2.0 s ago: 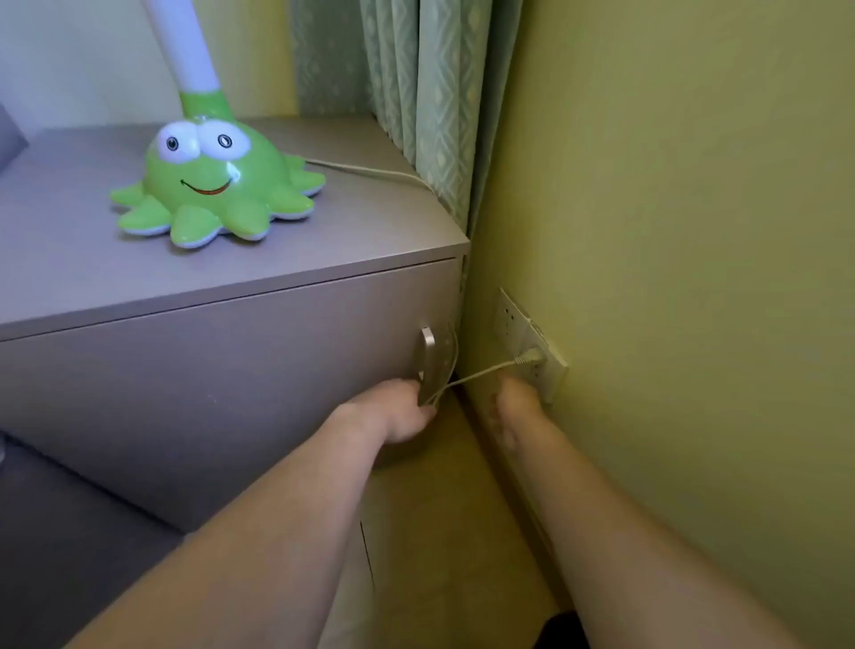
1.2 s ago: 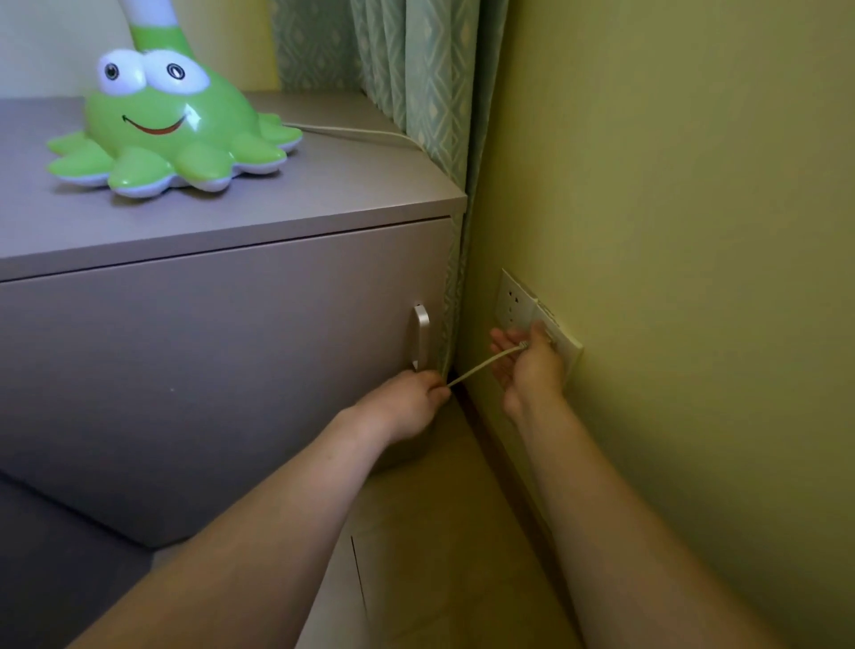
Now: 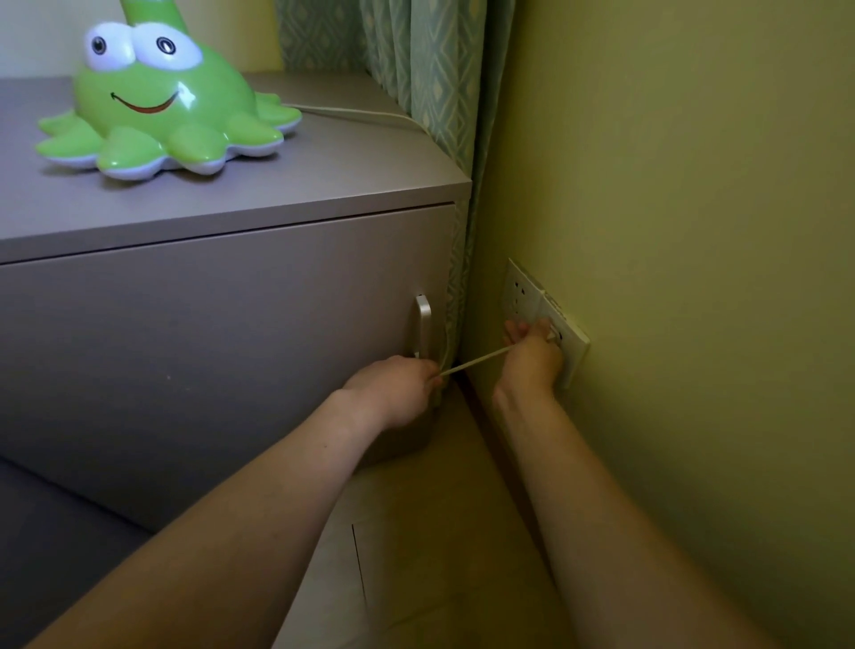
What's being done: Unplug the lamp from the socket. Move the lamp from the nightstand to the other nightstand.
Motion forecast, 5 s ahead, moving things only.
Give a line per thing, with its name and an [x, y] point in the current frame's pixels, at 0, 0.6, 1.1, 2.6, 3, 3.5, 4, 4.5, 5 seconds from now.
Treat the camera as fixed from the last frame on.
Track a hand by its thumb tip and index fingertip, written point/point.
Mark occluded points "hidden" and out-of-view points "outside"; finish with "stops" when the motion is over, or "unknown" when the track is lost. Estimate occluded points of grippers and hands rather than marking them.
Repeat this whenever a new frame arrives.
green octopus desk lamp: [160, 87] [160, 87] [160, 87] [160, 87] [160, 87] [160, 87] [223, 84] [70, 27] hidden
white lamp plug with cord: [545, 336] [546, 335] [543, 333] outside hidden hidden outside outside hidden
left hand: [438, 374]/[434, 391] [436, 375]/[434, 392] [431, 375]/[431, 389] outside/[429, 86] unknown
right hand: [537, 324]/[513, 321] [538, 322]/[513, 327] [537, 321]/[509, 323] outside unknown

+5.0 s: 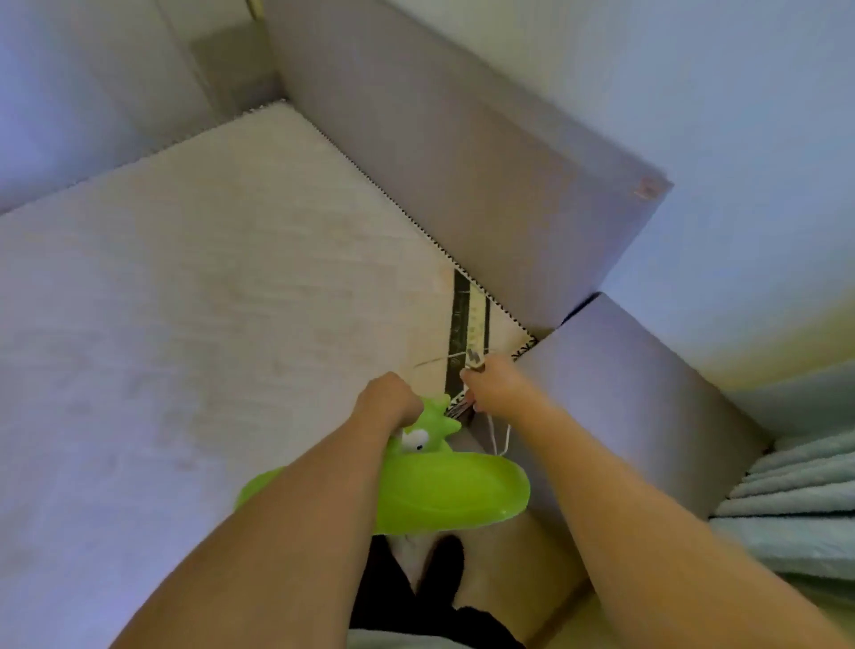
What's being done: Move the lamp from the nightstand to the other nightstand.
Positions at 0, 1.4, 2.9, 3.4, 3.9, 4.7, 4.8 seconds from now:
green octopus desk lamp: [421, 434] outside hidden hidden outside outside outside
white lamp plug with cord: [476, 361] outside hidden outside outside outside outside
left hand: [404, 401]/[401, 402] outside unknown
right hand: [462, 370]/[464, 384] outside unknown

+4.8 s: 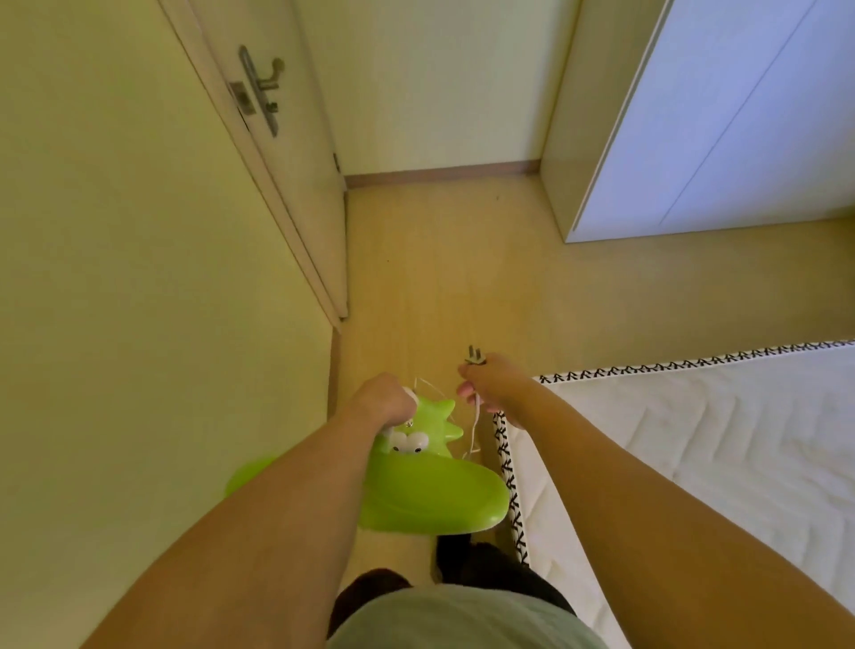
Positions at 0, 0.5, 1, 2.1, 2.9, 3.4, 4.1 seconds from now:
green octopus desk lamp: [418, 432] [445, 269] [513, 203] [800, 126] outside outside outside
white lamp plug with cord: [476, 357] [497, 214] [591, 167] outside outside outside outside
left hand: [404, 406]/[399, 394] [438, 234]/[436, 240] [522, 176]/[526, 180] [823, 104]/[818, 118] outside outside outside
right hand: [463, 368]/[461, 381] [487, 215]/[485, 229] [579, 171]/[574, 176] outside outside outside outside

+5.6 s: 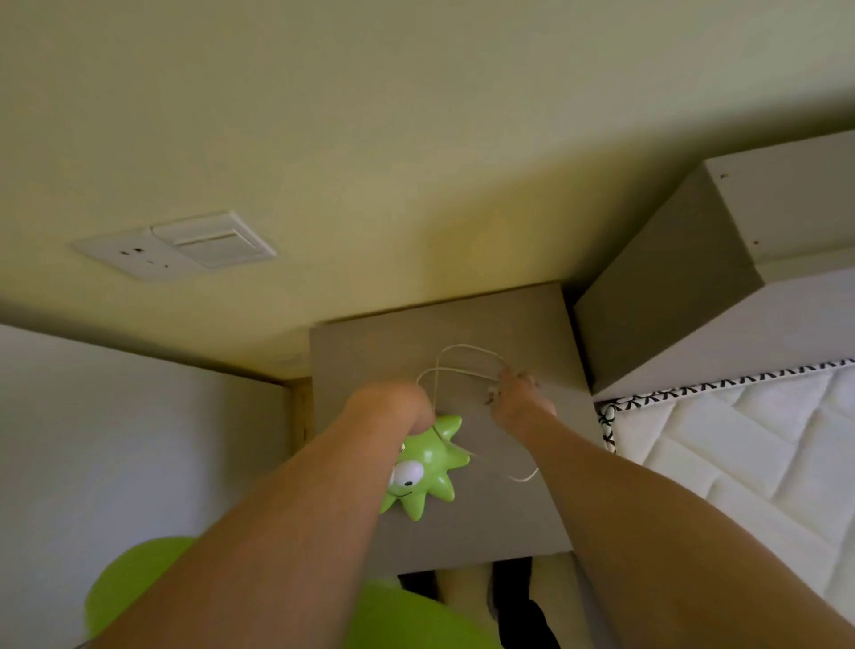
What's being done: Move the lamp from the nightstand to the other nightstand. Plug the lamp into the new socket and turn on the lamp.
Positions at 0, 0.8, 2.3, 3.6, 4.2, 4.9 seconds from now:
green octopus desk lamp: [418, 464] [364, 445] stops
white lamp plug with cord: [496, 392] [550, 470] [536, 387] [429, 379] [302, 364] [216, 424]
left hand: [417, 414]/[407, 420] [510, 491]/[495, 454] [466, 432]/[476, 411] [378, 389]/[375, 410] [287, 397]/[301, 393] [223, 451]/[232, 445]
right hand: [496, 399]/[504, 378] [604, 512]/[608, 446] [531, 394]/[539, 382] [421, 379]/[433, 344] [412, 467]/[419, 453] [292, 461]/[270, 438]

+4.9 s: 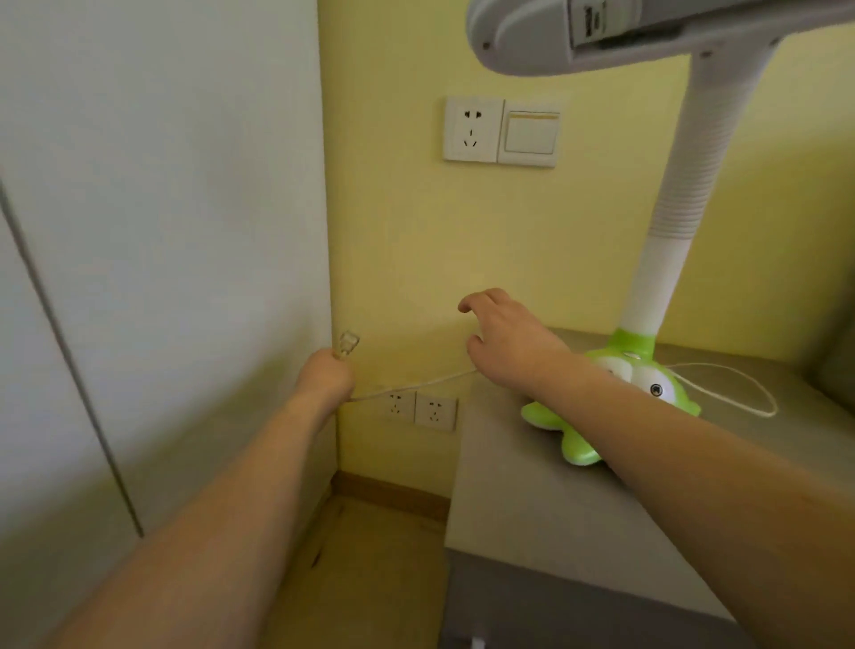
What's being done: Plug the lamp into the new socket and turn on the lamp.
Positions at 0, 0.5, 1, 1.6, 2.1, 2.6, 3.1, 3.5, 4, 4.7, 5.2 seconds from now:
white lamp plug with cord: [347, 344] [332, 450] [375, 392] [394, 404] [395, 400] [396, 397] [399, 400] [399, 397] [399, 396] hidden hidden
left hand: [338, 367]/[347, 371] [343, 464]/[342, 463] [375, 392]/[386, 415] [391, 412]/[398, 426] [397, 398]/[402, 413] [399, 399]/[402, 406] [398, 405]/[400, 404] [395, 403]/[401, 400] [396, 402]/[401, 396] [426, 354]/[421, 354] [538, 296]/[532, 290]
right hand: [476, 332]/[461, 303] [424, 366]/[419, 351] [437, 378]/[439, 356] [440, 371]/[445, 344] [436, 373]/[441, 344] [437, 371]/[437, 342] [433, 369]/[436, 343] [434, 372]/[436, 344] [431, 374]/[435, 343] [468, 332]/[466, 316] [624, 346]/[630, 328]

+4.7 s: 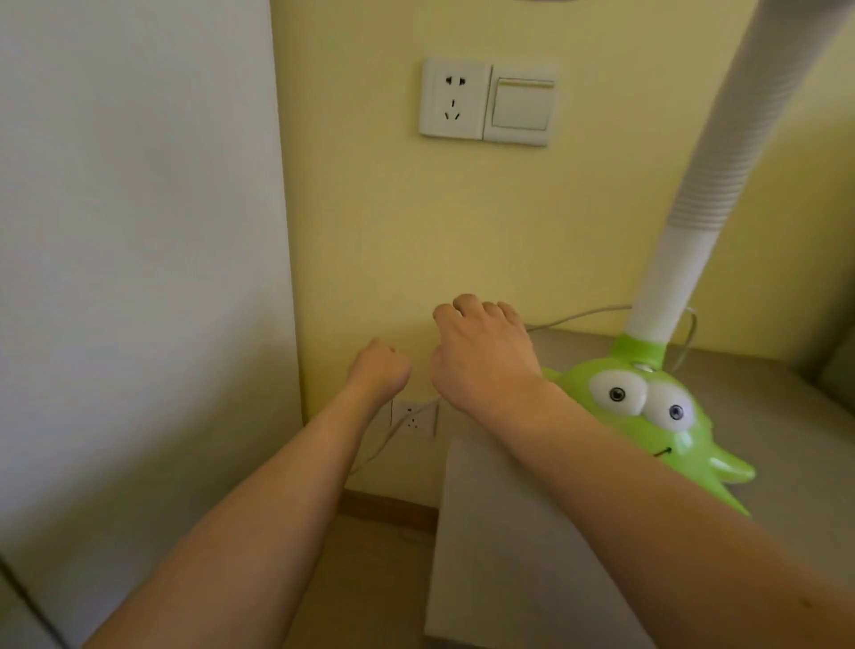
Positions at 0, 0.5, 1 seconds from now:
left hand: [397, 363]/[393, 362] [525, 299]/[517, 291] [605, 333]/[601, 346]
right hand: [444, 343]/[442, 322] [628, 360]/[632, 337] [636, 413]/[645, 366]

